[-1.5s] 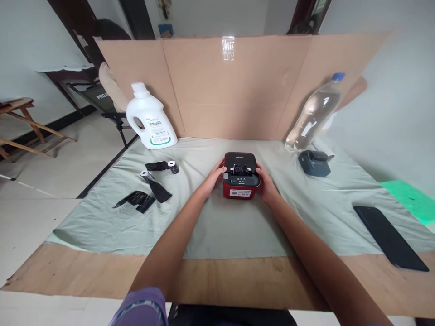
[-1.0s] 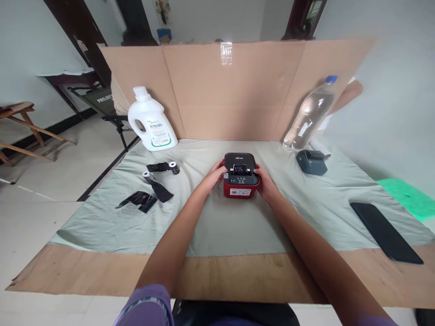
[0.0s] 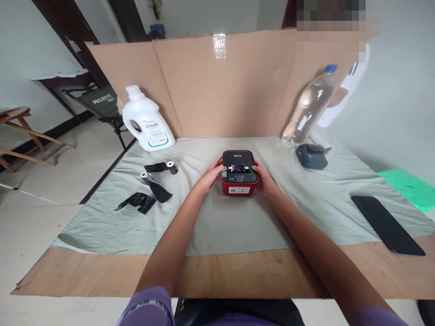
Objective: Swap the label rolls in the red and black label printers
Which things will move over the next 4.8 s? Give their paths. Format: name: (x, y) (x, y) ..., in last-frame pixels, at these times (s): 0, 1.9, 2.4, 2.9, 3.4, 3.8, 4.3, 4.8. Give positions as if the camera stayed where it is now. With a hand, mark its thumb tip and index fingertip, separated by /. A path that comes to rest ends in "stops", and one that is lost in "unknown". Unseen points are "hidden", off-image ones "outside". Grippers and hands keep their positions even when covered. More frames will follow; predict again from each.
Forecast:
red label printer with black lid: (239, 173) (233, 167) (157, 149) (160, 151) stops
small black label printer: (312, 157) (312, 157) (312, 157) (312, 157) (311, 156) (302, 156) (240, 168) (240, 172)
left hand: (226, 168)/(226, 156) (222, 160)/(227, 156) (145, 146)/(150, 144) (141, 147)/(143, 144) (258, 210)/(263, 197) (261, 236)/(267, 214) (260, 236)/(264, 219) (261, 236)/(266, 216)
right hand: (251, 166)/(247, 158) (233, 183)/(238, 159) unknown

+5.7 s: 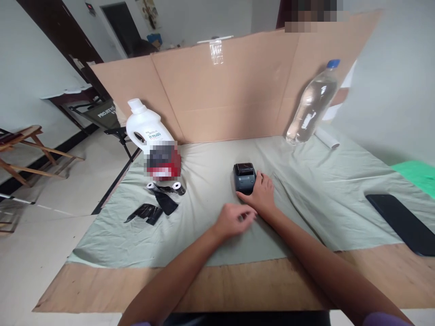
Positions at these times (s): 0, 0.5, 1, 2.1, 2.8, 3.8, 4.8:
left hand: (253, 212)/(258, 213) (229, 186)/(234, 174) (229, 186)/(233, 174) (229, 183)/(233, 178) unknown

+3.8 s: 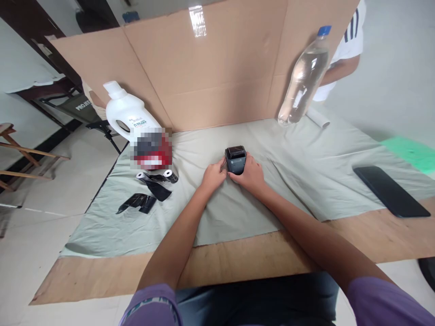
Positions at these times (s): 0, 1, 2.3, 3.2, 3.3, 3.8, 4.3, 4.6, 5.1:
small black label printer: (236, 160) (238, 156) (261, 148) (263, 148) (263, 148) (246, 155) stops
black label roll with white core: (142, 203) (142, 203) (142, 203) (142, 203) (142, 203) (142, 203) (142, 203) (142, 203) (134, 200)
black label roll with white core and grey printed strip: hidden hidden hidden (238, 158) (238, 157) (176, 190) (154, 210) (147, 209) (149, 210)
left hand: (222, 170)/(227, 156) (222, 167)/(222, 154) (228, 141)/(220, 128) (235, 157)/(240, 154) (236, 156)/(241, 153) (179, 195)/(172, 187) (157, 213)/(147, 210) (154, 212)/(146, 210) (146, 215)/(141, 205)
right hand: (230, 172)/(245, 153) (230, 172)/(245, 152) (243, 161)/(249, 148) (254, 155)/(252, 150) stops

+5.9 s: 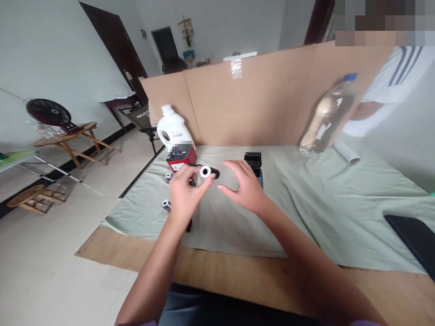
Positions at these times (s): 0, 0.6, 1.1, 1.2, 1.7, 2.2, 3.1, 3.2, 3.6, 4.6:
small black label printer: (254, 167) (254, 167) (254, 167) (254, 167) (254, 167) (254, 167) (249, 179) (248, 180) (249, 179) (256, 175)
black label roll with white core: (209, 172) (247, 171) (254, 163) (254, 164) (252, 168) (252, 173) (255, 172) (255, 171) (254, 167) hidden
left hand: (210, 174)/(203, 175) (251, 159)/(249, 163) (251, 165)/(248, 165) (250, 167)/(248, 166) (247, 169)/(243, 165) (246, 182)/(249, 179) (249, 171)/(253, 170) (249, 170)/(253, 170) (245, 170)/(245, 165) (241, 171)/(245, 168)
right hand: (224, 183)/(221, 166) (248, 170)/(253, 170) (254, 166)/(254, 167) (254, 169)/(255, 170) (254, 169)/(255, 166) (254, 169)/(254, 167) (258, 168)/(254, 165) (257, 170)/(253, 166) (259, 174)/(254, 166) (246, 186)/(265, 165)

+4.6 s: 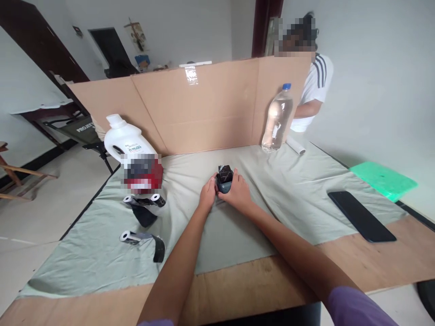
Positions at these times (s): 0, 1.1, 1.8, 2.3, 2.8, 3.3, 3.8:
red label printer with black lid: (143, 175) (143, 175) (143, 175) (143, 175) (144, 171) (160, 161) (213, 180)
small black label printer: (225, 180) (286, 158) stops
left hand: (212, 178)/(216, 173) (213, 180)/(217, 178) (213, 180)/(219, 178) (75, 196)/(91, 189) (131, 172)/(136, 170) (154, 164)/(147, 151) (206, 189)/(195, 174)
right hand: (218, 192)/(233, 168) (278, 168)/(290, 158) (283, 167)/(301, 158) (238, 167)/(251, 150) (144, 187)/(156, 161) (165, 183)/(182, 149) (216, 202)/(230, 172)

